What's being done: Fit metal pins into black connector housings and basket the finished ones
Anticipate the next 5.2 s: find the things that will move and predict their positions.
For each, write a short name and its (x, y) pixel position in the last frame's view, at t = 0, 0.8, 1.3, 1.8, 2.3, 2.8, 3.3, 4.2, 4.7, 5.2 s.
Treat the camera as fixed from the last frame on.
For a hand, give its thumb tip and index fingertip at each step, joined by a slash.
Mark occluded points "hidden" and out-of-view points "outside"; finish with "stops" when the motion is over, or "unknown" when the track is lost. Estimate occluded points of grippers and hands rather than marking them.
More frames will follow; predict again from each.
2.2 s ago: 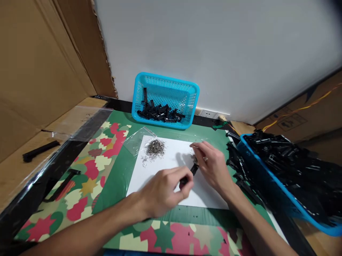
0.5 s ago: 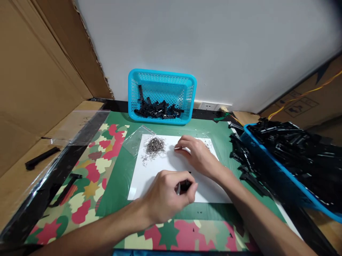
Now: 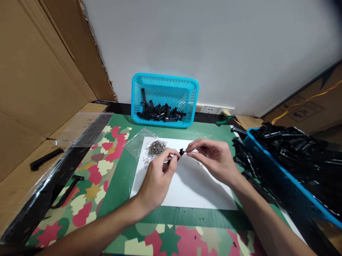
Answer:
black connector housing: (176, 156) (182, 161) (177, 153) (176, 147) (179, 151) (179, 150) (181, 162) (180, 161) (178, 164) (179, 164)
thin metal rod tool: hidden (205, 163) (204, 163) (212, 175) (207, 184) (209, 178) (211, 175) (195, 155) (188, 148) (186, 150)
left hand: (178, 157)/(180, 160) (183, 159)/(184, 166) (178, 155)/(179, 161) (180, 159)/(171, 144) (183, 165)/(173, 148) (185, 166)/(171, 153) (181, 159)/(176, 160) (176, 165)/(177, 162) (175, 166)/(175, 169) (177, 167)/(176, 170)
right hand: (189, 153)/(189, 153) (187, 165)/(186, 162) (183, 158)/(181, 157) (193, 155)/(188, 157) (189, 163)/(183, 164) (187, 163)/(182, 165) (188, 162)/(184, 161) (190, 151)/(184, 153) (183, 153)/(183, 158) (182, 155)/(181, 161)

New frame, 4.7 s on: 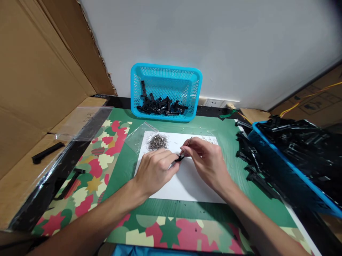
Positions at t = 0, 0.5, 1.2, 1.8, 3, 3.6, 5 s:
black connector housing: (179, 159) (180, 158) (194, 159) (294, 190) hidden hidden hidden
black connector housing: hidden hidden hidden hidden (176, 107) (188, 162) (176, 151)
thin metal rod tool: (190, 142) (187, 144) (236, 162) (281, 179) hidden hidden hidden
left hand: (176, 160)/(176, 163) (178, 161)/(177, 164) (183, 162)/(186, 155) (194, 178)/(205, 174) (187, 168)/(189, 176) (186, 165)/(186, 168) (182, 151)/(179, 158)
right hand: (184, 147)/(184, 152) (183, 149)/(183, 156) (205, 157)/(199, 156) (282, 176)/(282, 177) (177, 112)/(178, 110) (189, 145)/(189, 148) (184, 154)/(182, 154)

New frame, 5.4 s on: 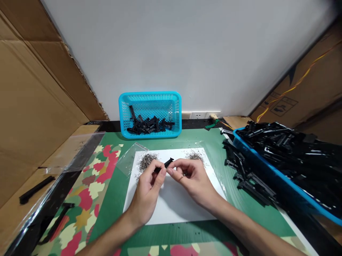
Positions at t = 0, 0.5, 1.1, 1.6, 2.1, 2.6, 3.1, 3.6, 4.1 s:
black connector housing: (165, 165) (172, 169) (173, 163) (167, 167) (168, 169) (170, 171) (172, 170) (171, 170) (172, 173)
thin metal rod tool: hidden hidden (186, 187) (197, 208) (198, 210) (201, 203) (187, 188) hidden hidden
left hand: (165, 169)/(165, 174) (168, 170)/(168, 176) (167, 172)/(166, 173) (169, 183)/(161, 181) (170, 184)/(161, 183) (169, 183)/(162, 184) (167, 173)/(162, 175) (168, 175)/(169, 171) (168, 179)/(168, 179)
right hand: (167, 171)/(167, 174) (182, 161)/(183, 167) (173, 173)/(172, 176) (176, 182)/(170, 185) (180, 183)/(173, 184) (177, 182)/(168, 185) (176, 175)/(172, 179) (177, 167)/(174, 166) (175, 162)/(174, 167)

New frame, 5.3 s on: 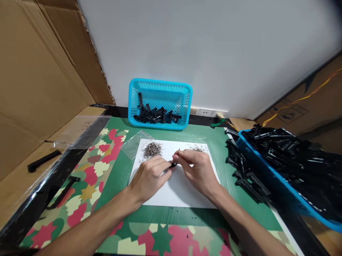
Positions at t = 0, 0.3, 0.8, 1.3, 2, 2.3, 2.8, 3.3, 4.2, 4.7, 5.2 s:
black connector housing: (173, 164) (168, 150) (163, 144) (170, 150) (174, 157) (176, 158) (175, 157) (174, 152) (173, 150) (173, 153) (173, 154)
thin metal rod tool: hidden (206, 141) hidden hidden hidden hidden hidden hidden (186, 175) hidden hidden
left hand: (171, 167)/(172, 170) (168, 158)/(165, 155) (162, 149)/(161, 147) (168, 157)/(168, 154) (172, 161)/(173, 162) (172, 160)/(176, 161) (174, 160)/(178, 161) (179, 165)/(183, 163) (176, 158)/(179, 162) (176, 159)/(177, 167) (174, 161)/(177, 170)
right hand: (177, 154)/(177, 164) (203, 135)/(200, 141) (199, 167)/(195, 167) (197, 161)/(196, 165) (197, 161)/(200, 165) (196, 160)/(198, 164) (195, 164)/(196, 168) (185, 161)/(187, 165) (182, 164)/(178, 161) (179, 162)/(178, 166) (183, 159)/(184, 164)

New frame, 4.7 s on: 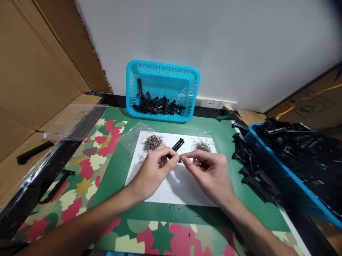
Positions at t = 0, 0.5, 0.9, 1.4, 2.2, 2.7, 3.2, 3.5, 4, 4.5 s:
black connector housing: (176, 147) (176, 149) (177, 159) (180, 160) (180, 161) (181, 160) (184, 161) (183, 160) (183, 162) (178, 151)
left hand: (180, 154)/(180, 163) (177, 156)/(180, 166) (181, 163)/(180, 166) (182, 166)/(181, 168) (180, 167)/(180, 171) (183, 164)/(178, 170) (183, 166)/(178, 172) (182, 166)/(178, 172) (183, 166)/(177, 171) (177, 160)/(177, 162)
right hand: (183, 157)/(181, 162) (187, 154)/(187, 159) (190, 154)/(191, 162) (189, 155)/(190, 162) (189, 158)/(190, 166) (197, 151)/(189, 152) (189, 145)/(187, 149) (188, 146)/(186, 150) (186, 148)/(185, 153) (197, 147)/(192, 143)

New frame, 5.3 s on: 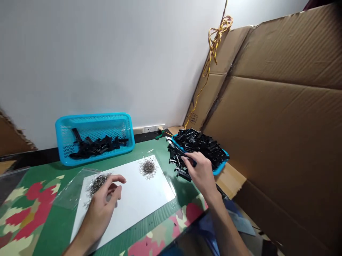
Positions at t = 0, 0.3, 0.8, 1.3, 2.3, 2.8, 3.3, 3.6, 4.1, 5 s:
black connector housing: (190, 161) (188, 172) hidden hidden hidden hidden hidden hidden hidden hidden
black connector housing: hidden hidden hidden (118, 144) (123, 178) (123, 180) (125, 182) (123, 180) (122, 181) (119, 179)
thin metal rod tool: hidden (199, 183) hidden hidden (148, 174) (149, 173) (146, 167) (143, 162) (130, 175) hidden
left hand: (122, 185)/(123, 180) (129, 190)/(132, 193) (127, 195)/(134, 199) (118, 192)/(126, 192) (124, 180)/(125, 174) (124, 183)/(125, 176) (126, 184)/(123, 173) (127, 184)/(132, 181) (130, 183)/(136, 187) (125, 182)/(134, 187)
right hand: (184, 156)/(182, 157) (192, 176)/(191, 173) (137, 148)/(136, 143) (117, 138)/(119, 135) (148, 176)/(147, 176) (147, 177)/(148, 178) (138, 173)/(141, 174) (135, 169)/(140, 170) (125, 179)/(130, 182) (125, 185)/(128, 182)

